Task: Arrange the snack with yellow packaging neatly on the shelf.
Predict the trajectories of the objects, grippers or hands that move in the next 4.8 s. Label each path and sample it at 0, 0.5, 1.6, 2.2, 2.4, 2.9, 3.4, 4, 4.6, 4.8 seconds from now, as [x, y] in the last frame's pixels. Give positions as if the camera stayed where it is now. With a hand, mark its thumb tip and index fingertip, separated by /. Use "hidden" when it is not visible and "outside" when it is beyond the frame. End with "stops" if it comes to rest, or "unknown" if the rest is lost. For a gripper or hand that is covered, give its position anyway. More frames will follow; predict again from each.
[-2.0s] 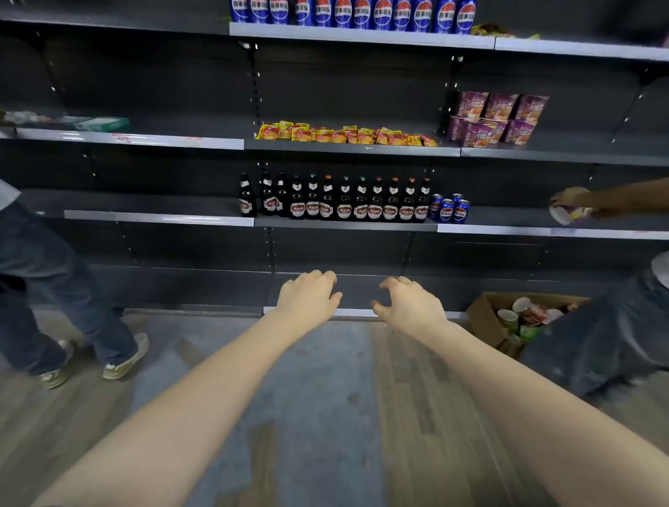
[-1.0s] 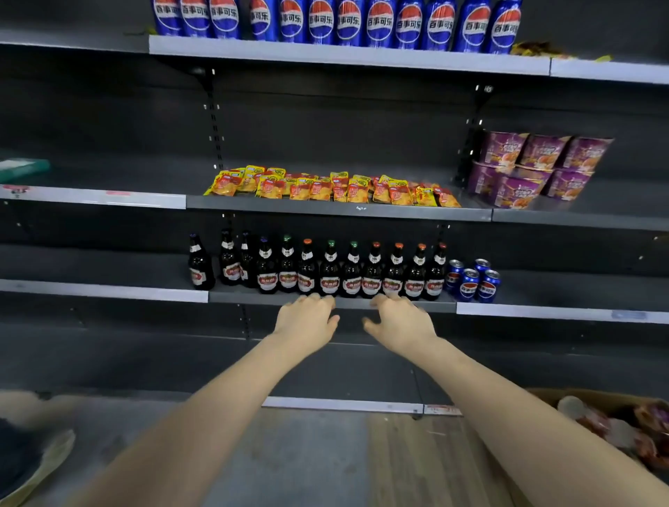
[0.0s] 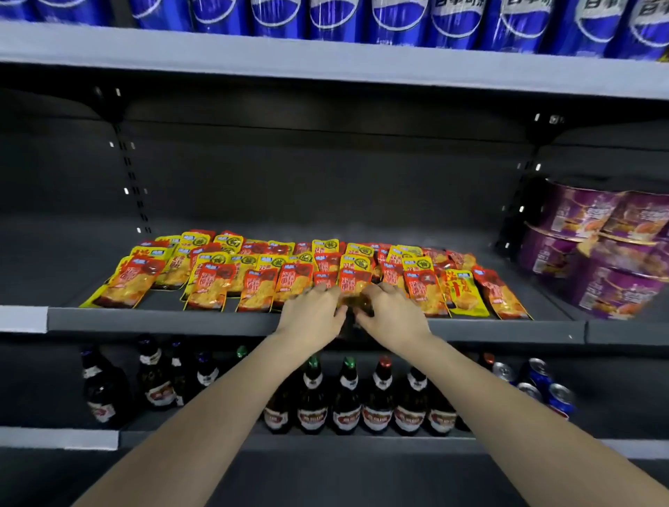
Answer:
red KONCHEW snack packet: [353, 282] [353, 282] [385, 270] [430, 271] [441, 275] [437, 280] [443, 292] stops
red KONCHEW snack packet: hidden hidden hidden hidden hidden [480, 271] [484, 276] [485, 264] [468, 258] [473, 258]
red KONCHEW snack packet: [500, 294] [500, 294] [500, 294] [500, 294] [500, 294] [500, 294] [505, 306] [488, 305] stops
left hand: [345, 302]/[339, 291] [348, 271]/[346, 262] [377, 234]/[379, 235] [426, 244]/[422, 239] [438, 246]/[439, 241] [434, 250]/[438, 248] [447, 255]/[446, 245] [465, 253]/[465, 251] [461, 258]/[456, 250] [464, 250]/[461, 239]
right hand: [357, 308]/[364, 294] [351, 277]/[357, 262] [385, 244]/[382, 239] [433, 244]/[433, 240] [447, 251]/[446, 247] [476, 274]/[486, 269] [487, 278]/[493, 274] [487, 257]/[484, 256] [477, 254]/[471, 254] [487, 252]/[483, 252]

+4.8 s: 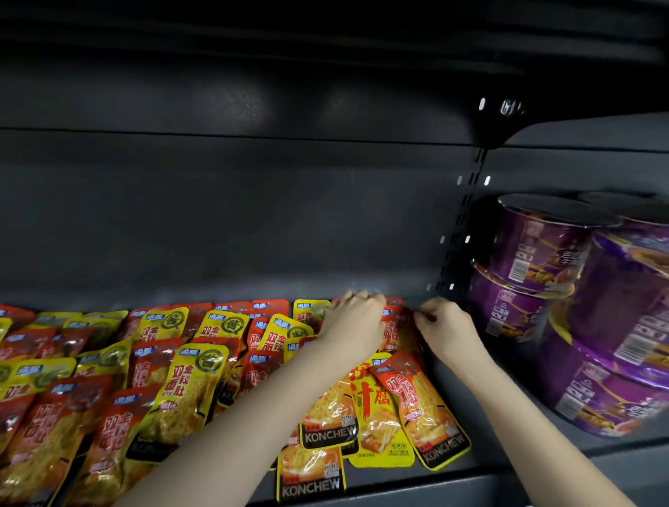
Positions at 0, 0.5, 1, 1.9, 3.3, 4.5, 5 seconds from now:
red KONCHEW snack packet: [330, 406] [330, 406] [330, 406] [330, 406] [329, 396] [426, 391] [424, 388]
red KONCHEW snack packet: [420, 409] [425, 419] [424, 375] [417, 365] [405, 363] stops
left hand: [382, 315]/[381, 294] [411, 371]/[393, 342] [384, 324]/[384, 322] [383, 326]/[377, 323] [313, 359]/[297, 338] [409, 374]/[403, 346] [401, 387]/[403, 365]
right hand: [418, 312]/[414, 310] [411, 366]/[425, 387] [427, 333]/[431, 346] [420, 327]/[424, 335] [341, 362]/[347, 338] [436, 359]/[437, 364] [433, 352]/[438, 355]

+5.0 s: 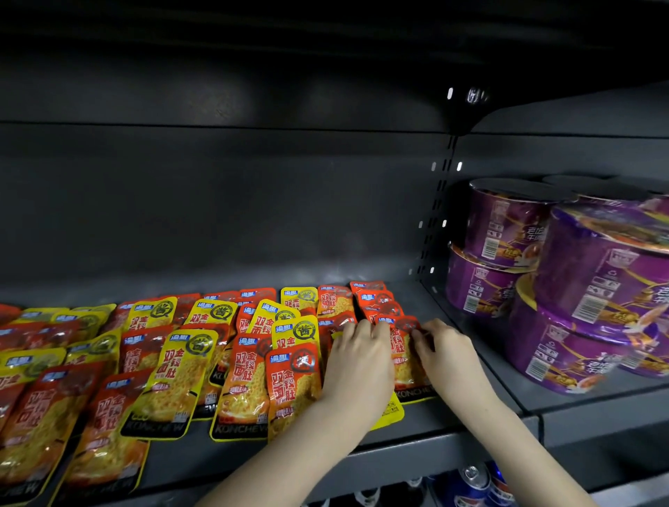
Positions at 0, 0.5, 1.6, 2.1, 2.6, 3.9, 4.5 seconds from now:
yellow tofu snack packet with large red characters: [390, 410] [390, 410] [390, 410] [390, 410] [390, 410] [363, 377] [363, 341]
red KONCHEW snack packet: hidden [335, 327] [339, 317] [342, 315] [342, 312] [340, 321] [340, 321]
left hand: [385, 360]/[387, 340] [306, 291]/[316, 285] [324, 301]/[320, 307] [329, 293]/[328, 292] [335, 288]/[332, 280] [344, 313]/[335, 314] [351, 303]/[349, 291]
right hand: [414, 328]/[419, 331] [384, 291]/[380, 288] [345, 301]/[343, 312] [346, 293]/[342, 298] [350, 283]/[345, 286] [352, 312]/[355, 312] [369, 284]/[364, 295]

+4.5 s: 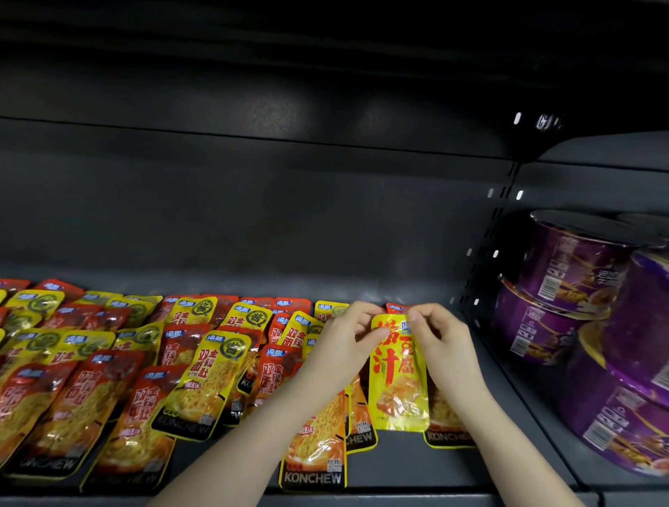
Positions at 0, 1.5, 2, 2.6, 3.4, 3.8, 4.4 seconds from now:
yellow tofu snack packet with large red characters: [398, 372] [224, 352] [152, 387] [157, 392] stops
red KONCHEW snack packet: [317, 439] [317, 439] [317, 439] [317, 439] [316, 430] [316, 428] [358, 405]
left hand: [387, 327]/[386, 314] [220, 307]/[223, 312] [173, 326]/[173, 308] [192, 330]/[204, 302] [320, 362]/[318, 337] [316, 360]/[319, 350] [348, 337]/[354, 330]
right hand: [409, 310]/[403, 321] [249, 320]/[254, 330] [193, 340]/[195, 311] [207, 346]/[211, 317] [324, 374]/[326, 352] [323, 377]/[327, 349] [364, 348]/[362, 332]

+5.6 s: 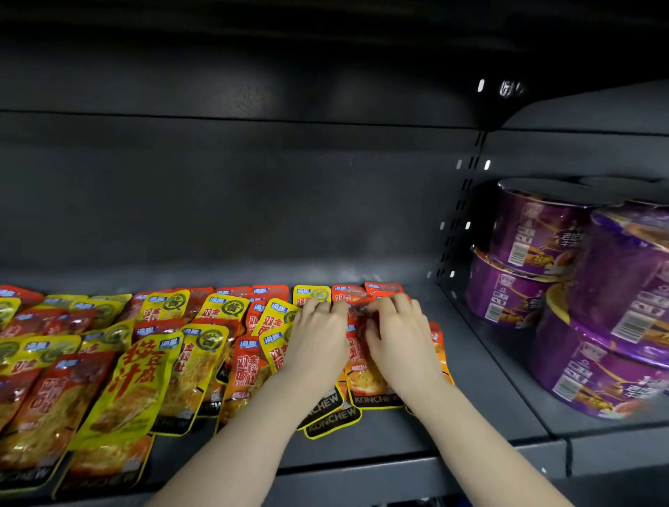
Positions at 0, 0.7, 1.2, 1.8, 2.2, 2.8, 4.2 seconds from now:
red KONCHEW snack packet: [368, 363] [364, 377] stops
pair of yellow KONCHEW snack packets: [287, 353] [287, 353] [287, 353] [287, 353] [287, 353] [287, 385] [275, 338]
left hand: [333, 323]/[341, 301] [333, 310]/[337, 295] [354, 309]/[347, 292] [337, 294]/[331, 283] [278, 307]/[276, 295] [261, 309]/[268, 293] [274, 305]/[274, 300]
right hand: [371, 327]/[371, 316] [369, 304]/[364, 291] [365, 305]/[362, 297] [366, 300]/[358, 287] [312, 304]/[307, 301] [280, 329]/[285, 319] [322, 289]/[316, 286]

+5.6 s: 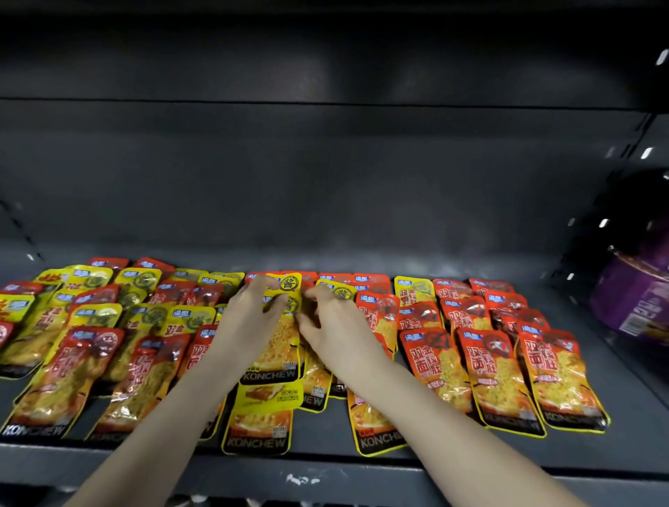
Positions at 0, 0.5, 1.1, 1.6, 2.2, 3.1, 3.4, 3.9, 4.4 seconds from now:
yellow KONCHEW snack packet: [414, 291] [414, 288] [413, 285] [413, 284] [418, 242] [302, 309] [299, 310] [293, 312] [293, 312]
left hand: [284, 291]/[280, 283] [368, 295]/[367, 278] [408, 301]/[402, 297] [412, 291]/[406, 285] [397, 249]/[401, 226] [314, 286]/[289, 267] [321, 279]/[299, 259] [414, 290]/[404, 281] [413, 290]/[405, 284]
right hand: [297, 306]/[303, 287] [386, 294]/[381, 289] [440, 299]/[429, 297] [431, 292]/[421, 286] [443, 250]/[434, 220] [323, 296]/[317, 285] [330, 292]/[326, 285] [425, 288]/[427, 295] [419, 290]/[417, 296]

